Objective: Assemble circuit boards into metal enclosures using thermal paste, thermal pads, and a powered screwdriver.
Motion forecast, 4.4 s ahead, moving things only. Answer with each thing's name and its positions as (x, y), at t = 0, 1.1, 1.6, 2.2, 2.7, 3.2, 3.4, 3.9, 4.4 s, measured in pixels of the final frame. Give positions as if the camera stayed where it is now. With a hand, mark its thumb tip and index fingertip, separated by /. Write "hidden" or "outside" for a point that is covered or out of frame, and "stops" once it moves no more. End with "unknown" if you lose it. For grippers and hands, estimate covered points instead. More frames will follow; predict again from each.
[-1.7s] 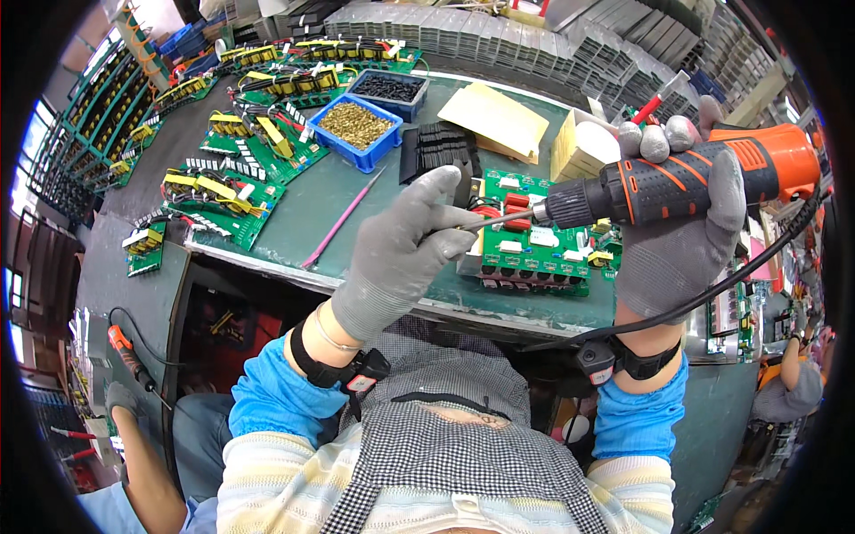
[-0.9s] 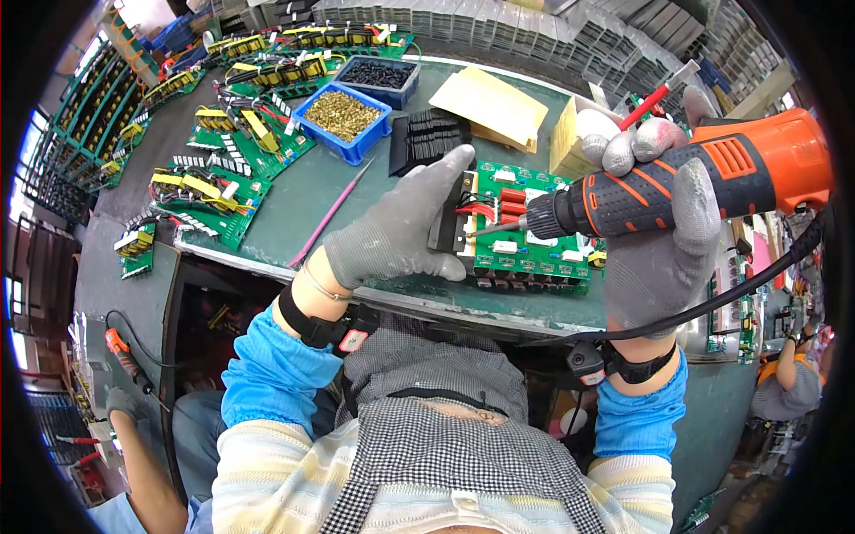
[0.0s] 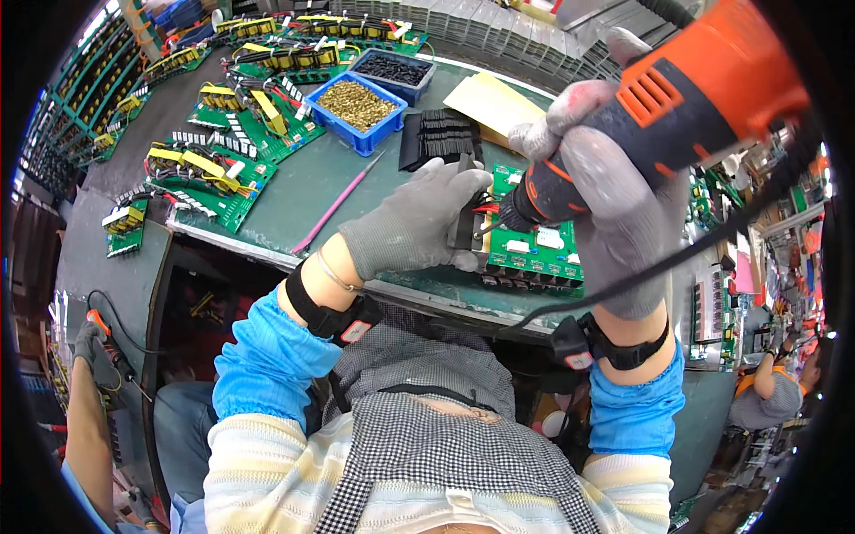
orange and black powered screwdriver: (644, 127) (779, 281) (654, 371) (658, 310) stops
green circuit board assembly with black end plate: (524, 234) (551, 230) (544, 234) (524, 223) (530, 227) (530, 228) (530, 228) (530, 228) (528, 237)
green circuit board assembly with pink pad: (713, 304) (713, 304) (713, 304) (713, 304) (709, 311) (727, 328) (727, 327) (732, 344) (734, 344)
left hand: (469, 264)/(490, 181) (467, 267)/(478, 158) (448, 281)/(454, 180) (425, 244)/(421, 179) (491, 224)/(503, 173) (527, 226)/(538, 182) (550, 226)/(561, 187) (576, 217)/(587, 187) (498, 195)/(501, 158)
right hand: (562, 142)/(580, 53) (755, 327)/(786, 198) (665, 353)/(665, 342) (666, 352)/(681, 351) (680, 333)/(693, 338) (703, 339)/(706, 350) (705, 344)/(712, 350) (711, 359)/(717, 365) (715, 366)/(716, 374)

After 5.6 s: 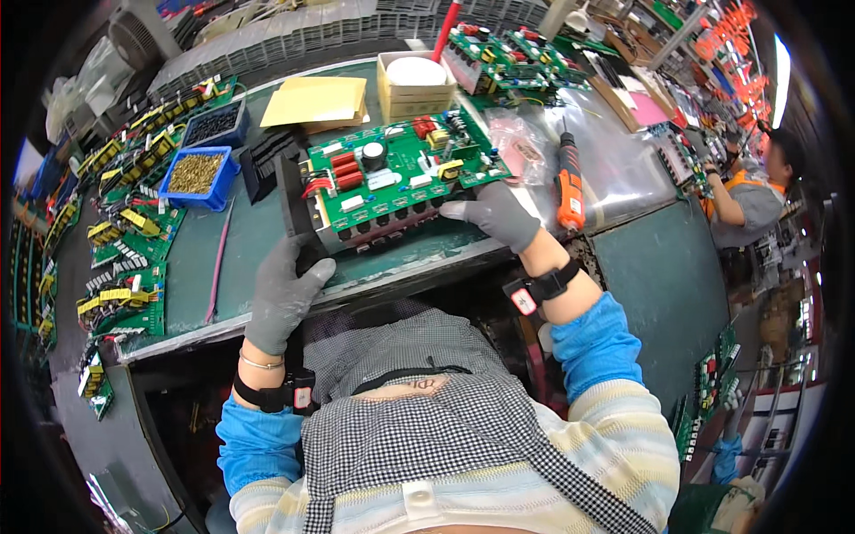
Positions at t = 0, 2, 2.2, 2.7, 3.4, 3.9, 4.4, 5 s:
green circuit board assembly with black end plate: (394, 180) (642, 171) (653, 172) (666, 169) (679, 171) stops
left hand: (330, 264)/(317, 243) (380, 199)/(375, 178) (384, 196)/(378, 177) (373, 207)/(367, 189) (362, 227)/(362, 200) (552, 222)/(540, 165) (578, 237)/(547, 222) (590, 200)/(577, 189)
right hand: (444, 208)/(442, 175) (635, 190)/(638, 189) (646, 188)/(650, 189) (653, 191)/(652, 195) (590, 23)/(580, 21) outside (443, 41)/(452, 44) (441, 114)/(440, 99)

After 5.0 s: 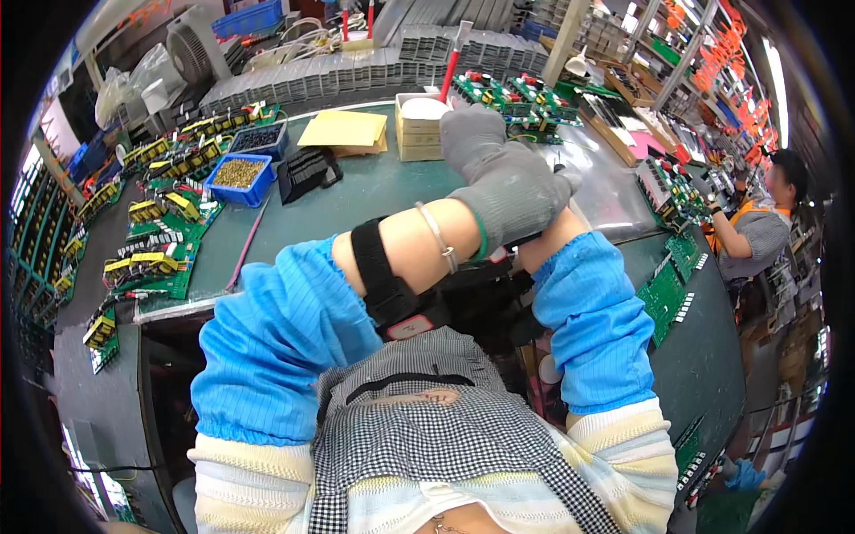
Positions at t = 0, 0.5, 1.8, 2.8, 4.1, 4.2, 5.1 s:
left hand: (552, 200)/(545, 195) (553, 206)/(545, 200) (525, 240)/(526, 250) (321, 240)/(346, 232) (267, 240)/(276, 230) (277, 235)/(284, 221) (220, 275)/(219, 264)
right hand: (435, 142)/(436, 131) (467, 194)/(468, 163) (483, 90)/(488, 94) (457, 140)/(458, 143) (442, 192)/(432, 185) (449, 188)/(438, 179) (389, 47)/(403, 48)

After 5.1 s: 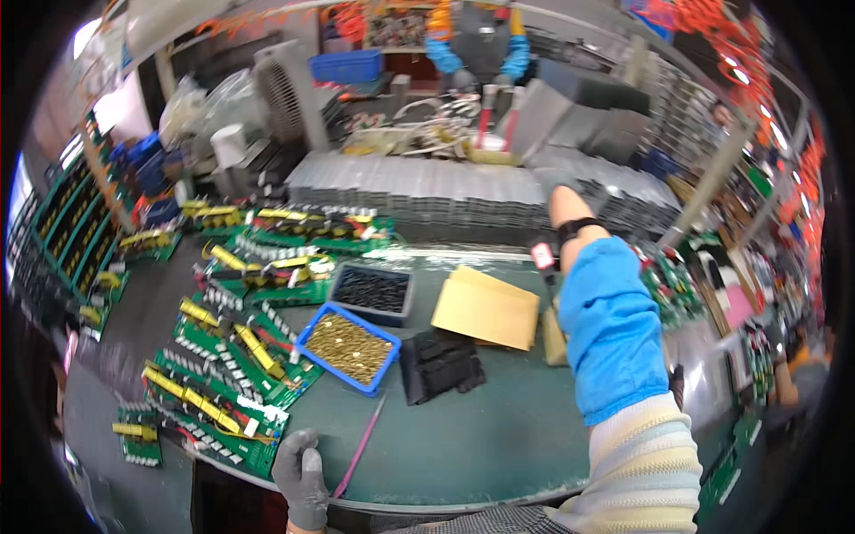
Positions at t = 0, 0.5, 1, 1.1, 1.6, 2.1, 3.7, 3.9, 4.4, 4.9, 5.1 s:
pair of aluminum heat sink blocks: hidden hidden (544, 158) (543, 159) (521, 229) (542, 408) (508, 392) (508, 385) (510, 424) (500, 419) (503, 419)
red-handled paste brush: (632, 276) (632, 276) (632, 276) (632, 276) (632, 276) (632, 276) (623, 248) (654, 257) (617, 419) (685, 365) (694, 329)
left hand: (311, 447)/(309, 433) (326, 445)/(317, 427) (311, 447)/(304, 433) (309, 448)/(304, 435) (318, 431)/(313, 416) (476, 468)/(474, 441) (496, 429)/(431, 384) (480, 420)/(443, 377) (475, 458)/(443, 400) (480, 443)/(443, 400) (481, 433)/(459, 406)
right hand: (524, 162)/(536, 165) (489, 176)/(506, 172) (541, 160)/(557, 167) (534, 154)/(550, 159) (583, 236)/(580, 220) (583, 445)/(596, 411) (596, 282)/(603, 252) (635, 273)/(653, 240) (581, 428)/(604, 404) (681, 366)/(673, 335) (669, 318)/(657, 308)

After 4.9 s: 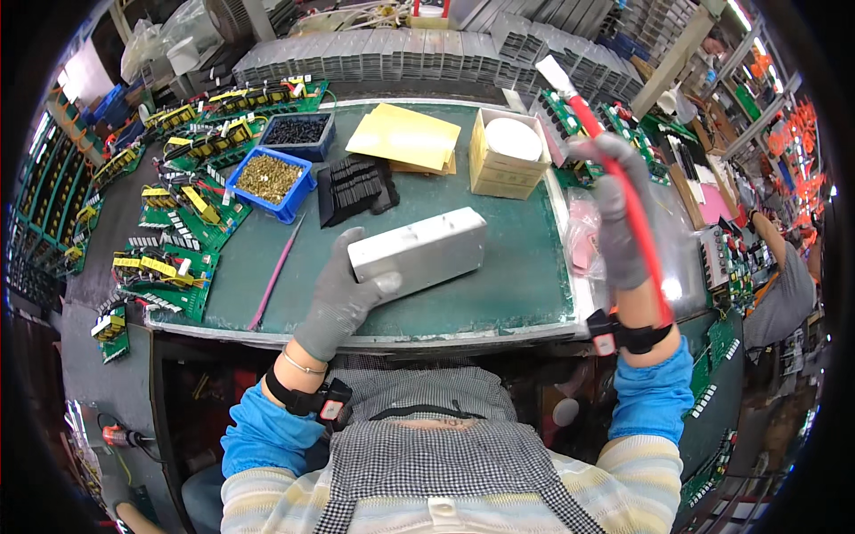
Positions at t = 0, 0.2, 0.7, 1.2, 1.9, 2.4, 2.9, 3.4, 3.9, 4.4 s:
pair of aluminum heat sink blocks: (418, 254) (417, 249) (412, 246) (448, 269) (450, 274) (450, 274) (454, 278) (482, 278) stops
red-handled paste brush: (612, 174) (632, 150) (550, 150) (575, 181) (538, 209) (542, 199) (608, 212) (623, 240) (608, 238) (642, 234)
left hand: (394, 276)/(361, 233) (385, 257)/(373, 237) (367, 259)/(371, 250) (404, 278)/(410, 257) (414, 284)/(413, 258) (412, 286)/(407, 258) (409, 294)/(406, 263) (448, 290)/(437, 258) (446, 292)/(433, 257) (446, 292)/(430, 254)
right hand: (610, 179)/(597, 145) (598, 137)/(585, 130) (531, 157)/(527, 148) (561, 168)/(556, 148) (491, 222)/(491, 215) (487, 221)/(491, 217) (561, 221)/(562, 216) (577, 239)/(574, 227) (543, 244)/(547, 235) (603, 231)/(604, 226)

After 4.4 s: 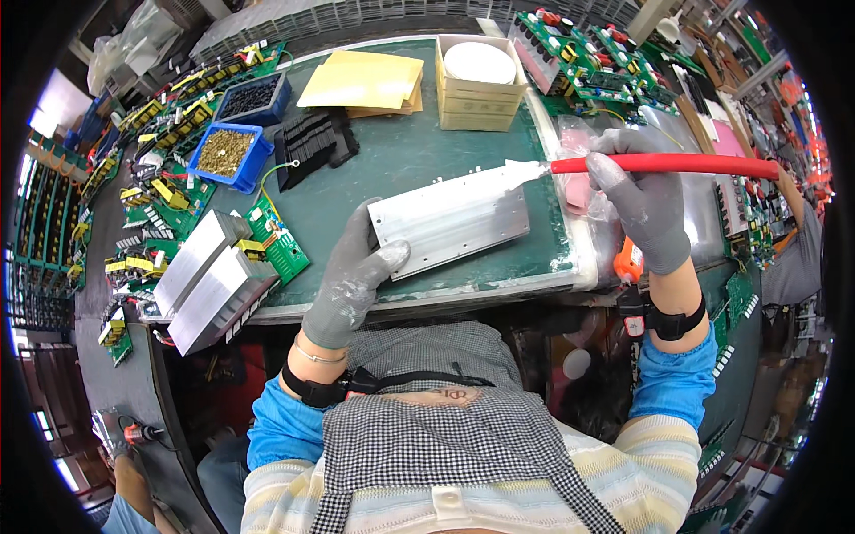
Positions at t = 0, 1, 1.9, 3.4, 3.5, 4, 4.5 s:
pair of aluminum heat sink blocks: (449, 223) (443, 223) (450, 259) stops
red-handled paste brush: (641, 163) (551, 104) (469, 137) (504, 123) (530, 115) (582, 121) (564, 109)
left hand: (406, 245)/(394, 203) (393, 271)/(368, 216) (390, 291)/(381, 262) (394, 290)/(378, 262) (392, 288)/(377, 262) (384, 287)/(380, 261) (384, 287)/(380, 260)
right hand: (592, 161)/(594, 155) (514, 81)/(507, 62) (441, 148)/(452, 162) (469, 146)/(482, 162) (500, 140)/(512, 156) (565, 113)/(560, 125) (536, 128)/(542, 139)

